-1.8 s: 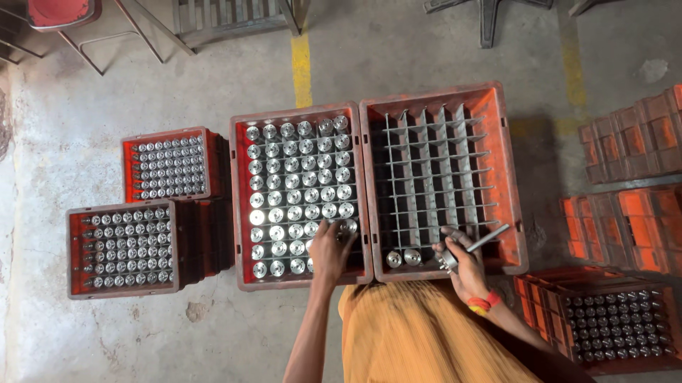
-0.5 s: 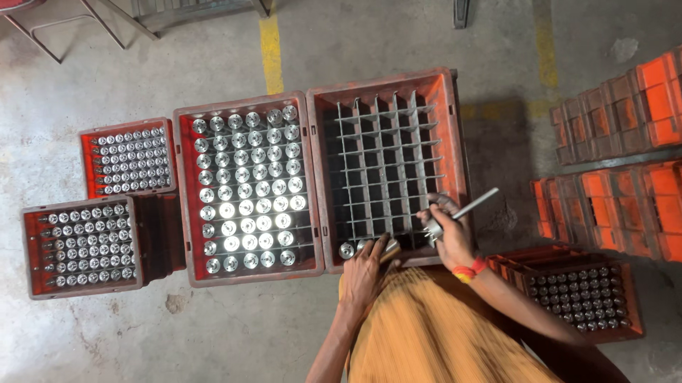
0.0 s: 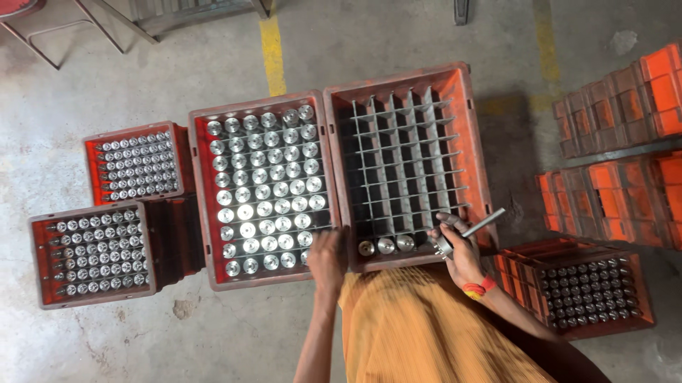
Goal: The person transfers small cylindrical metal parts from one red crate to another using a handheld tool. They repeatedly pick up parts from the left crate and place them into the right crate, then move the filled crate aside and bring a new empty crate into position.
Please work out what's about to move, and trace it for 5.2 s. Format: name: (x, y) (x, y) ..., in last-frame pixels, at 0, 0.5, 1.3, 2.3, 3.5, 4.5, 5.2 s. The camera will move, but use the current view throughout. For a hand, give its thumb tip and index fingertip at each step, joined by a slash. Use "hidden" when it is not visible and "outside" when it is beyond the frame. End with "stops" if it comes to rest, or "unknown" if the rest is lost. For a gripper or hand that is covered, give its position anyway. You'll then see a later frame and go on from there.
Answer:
metal gauge tool with rod handle: (467, 233) (452, 236) (447, 230) (475, 233) (445, 226) (482, 234) (456, 243)
shiny metal cylinder: (317, 202) (313, 209) (418, 258) (424, 239) stops
shiny metal cylinder: (314, 184) (314, 184) (314, 184) (314, 205) (412, 254) (442, 238) (442, 238)
shiny metal cylinder: (311, 167) (311, 167) (311, 167) (311, 167) (311, 167) (311, 167) (304, 205)
left hand: (344, 237)/(343, 234) (322, 219)/(303, 206) (438, 268)/(419, 249) (321, 211)/(314, 202) (429, 264)/(411, 252) (334, 224)/(336, 207) (317, 195)/(310, 194)
right hand: (443, 226)/(439, 217) (426, 233)/(421, 225) (416, 227)/(410, 221) (452, 225)/(448, 216) (417, 221)/(413, 214) (458, 226)/(454, 218) (430, 238)/(426, 230)

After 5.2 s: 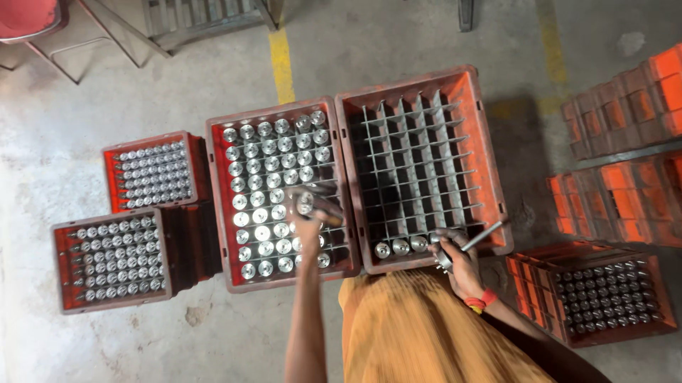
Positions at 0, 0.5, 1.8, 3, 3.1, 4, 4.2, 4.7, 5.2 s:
metal gauge tool with rod handle: (469, 245) (450, 229) (552, 241) (457, 220) (456, 225) (509, 240) (507, 247) (496, 250) (468, 236)
shiny metal cylinder: (318, 209) (417, 259) (480, 235) stops
shiny metal cylinder: (323, 154) (323, 154) (323, 154) (418, 256) (424, 256) (380, 233) stops
shiny metal cylinder: (321, 137) (321, 137) (321, 137) (321, 137) (321, 137) (321, 137) (321, 137) (322, 134) (389, 232)
left hand: (330, 199)/(323, 198) (431, 271)/(413, 253) (354, 216)/(347, 204) (426, 263)/(418, 249) (433, 265)/(425, 245) (331, 220)/(334, 197) (323, 155)/(311, 137) (321, 135)/(315, 116) (402, 232)/(389, 234)
right hand: (442, 241)/(438, 232) (421, 225)/(418, 218) (532, 225)/(531, 217) (428, 217)/(424, 210) (426, 220)/(421, 216) (485, 229)/(482, 222) (483, 236)/(480, 229) (470, 243)/(467, 235) (441, 231)/(436, 223)

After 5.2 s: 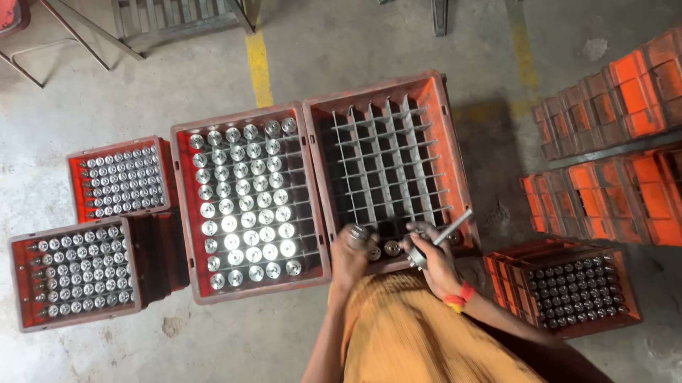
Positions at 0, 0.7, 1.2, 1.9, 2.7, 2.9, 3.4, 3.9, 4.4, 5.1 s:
metal gauge tool with rod handle: (439, 238) (426, 222) (469, 238) (482, 274) (427, 236) (450, 215) (469, 235) (451, 239) (425, 224) (480, 217)
shiny metal cylinder: (360, 237) (399, 259) (368, 234) stops
shiny metal cylinder: (289, 126) (289, 126) (289, 126) (276, 138) (404, 265) (392, 252) (386, 231) stops
shiny metal cylinder: (288, 248) (288, 248) (288, 248) (288, 248) (288, 248) (288, 248) (288, 248) (269, 259) (389, 259) (404, 230)
left hand: (375, 236)/(363, 238) (412, 269)/(395, 250) (335, 228)/(337, 220) (286, 150)/(266, 135) (417, 276)/(406, 262) (407, 265)/(384, 244) (321, 265)/(315, 248) (277, 266)/(261, 253) (400, 265)/(390, 250) (388, 270)/(399, 228)
right hand: (413, 234)/(409, 226) (404, 219)/(399, 214) (446, 230)/(443, 222) (458, 261)/(454, 253) (400, 236)/(395, 233) (426, 210)/(420, 204) (445, 229)/(441, 222) (426, 235)/(421, 228) (397, 221)/(393, 214) (455, 210)/(452, 201)

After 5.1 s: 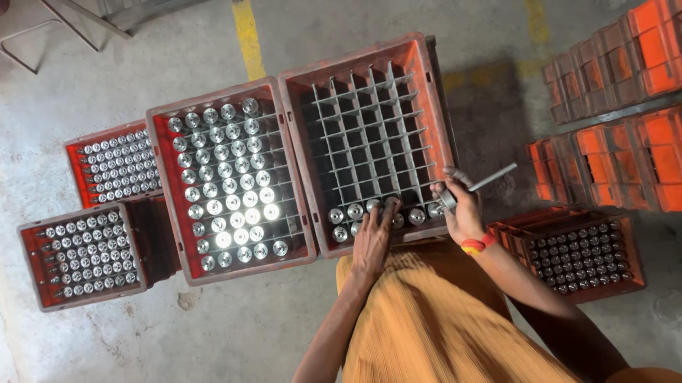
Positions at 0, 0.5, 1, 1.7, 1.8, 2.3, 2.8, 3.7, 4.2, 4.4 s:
metal gauge tool with rod handle: (474, 187) (462, 207) (451, 217) (426, 209) (429, 200) (480, 191) (445, 203) (425, 205) (498, 176) (498, 191)
shiny metal cylinder: (280, 248) (280, 248) (246, 256) (399, 237) (402, 235) (412, 195) stops
shiny metal cylinder: (271, 213) (271, 213) (271, 213) (271, 213) (271, 213) (271, 213) (274, 210) (396, 231) (423, 198) (434, 190)
left hand: (379, 244)/(390, 203) (290, 249)/(272, 235) (244, 267)/(232, 246) (409, 249)/(399, 237) (418, 249)/(408, 229) (401, 239)/(405, 208) (288, 212)/(271, 201) (401, 239)/(396, 221) (424, 215)/(414, 184) (415, 226)/(420, 206)
right hand: (449, 181)/(445, 172) (437, 201)/(435, 193) (424, 215)/(419, 207) (396, 208)/(390, 204) (403, 203)/(397, 197) (455, 185)/(452, 178) (419, 202)/(413, 196) (399, 198)/(396, 192) (470, 167)/(468, 160) (473, 183)/(471, 176)

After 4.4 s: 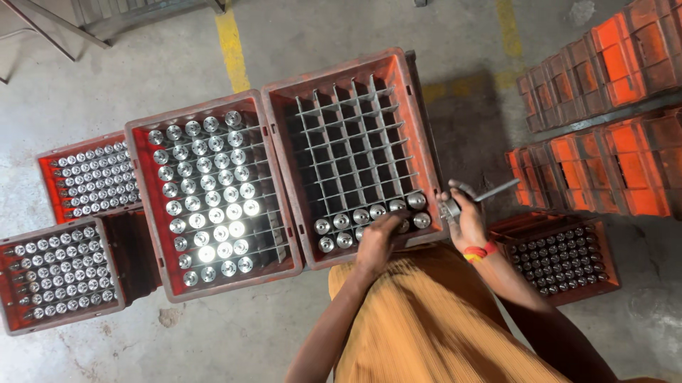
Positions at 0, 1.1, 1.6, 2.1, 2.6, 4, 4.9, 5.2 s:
metal gauge tool with rod handle: (477, 199) (398, 218) (394, 218) (436, 200) (425, 215) (439, 194) (432, 224) (402, 212)
shiny metal cylinder: (250, 207) (318, 231) (370, 249) (315, 211) stops
shiny metal cylinder: (247, 190) (247, 190) (247, 190) (247, 190) (248, 187) (336, 205) stops
shiny metal cylinder: (242, 173) (242, 173) (242, 173) (242, 173) (242, 173) (242, 173) (233, 191) (332, 224)
left hand: (399, 235)/(403, 215) (336, 230)/(326, 231) (389, 258)/(377, 246) (323, 239)/(324, 207) (269, 182)/(250, 178) (335, 221)/(336, 193) (248, 194)/(227, 187) (347, 226)/(342, 221)
right hand: (454, 192)/(452, 185) (374, 218)/(371, 214) (368, 221)/(360, 218) (413, 199)/(409, 192) (401, 213)/(397, 207) (415, 189)/(413, 181) (408, 220)/(405, 213) (378, 210)/(375, 203)

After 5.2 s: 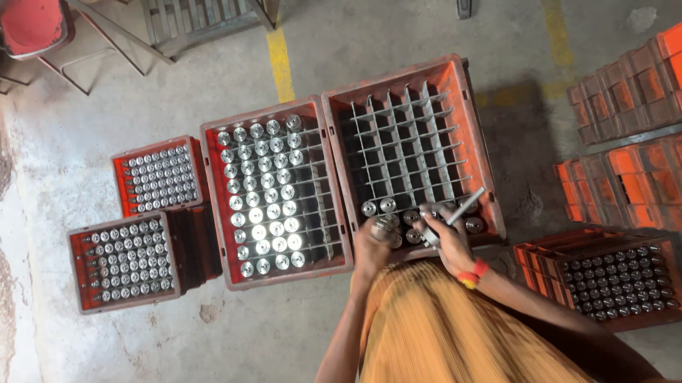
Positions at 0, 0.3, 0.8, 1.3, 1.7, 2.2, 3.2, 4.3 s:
metal gauge tool with rod handle: (452, 219) (446, 218) (493, 194) (491, 223) (493, 237) (456, 211) (527, 213) (478, 226)
shiny metal cylinder: (383, 227) (420, 245) (406, 203) (410, 199) stops
shiny metal cylinder: (295, 156) (295, 156) (295, 156) (297, 159) (285, 171) (418, 244) (432, 196) (432, 196)
shiny metal cylinder: (294, 140) (294, 140) (294, 140) (294, 140) (294, 140) (294, 140) (294, 140) (362, 209)
left hand: (395, 230)/(390, 226) (431, 259)/(422, 243) (391, 223)/(399, 191) (308, 166)/(291, 156) (294, 175)/(276, 166) (428, 251)/(419, 244) (373, 214)/(378, 200) (385, 204)/(379, 214)
right hand: (426, 216)/(423, 209) (416, 216)/(412, 212) (466, 187)/(464, 181) (465, 216)/(465, 210) (467, 229)/(465, 222) (428, 209)/(425, 202) (498, 205)/(495, 198) (453, 224)/(449, 216)

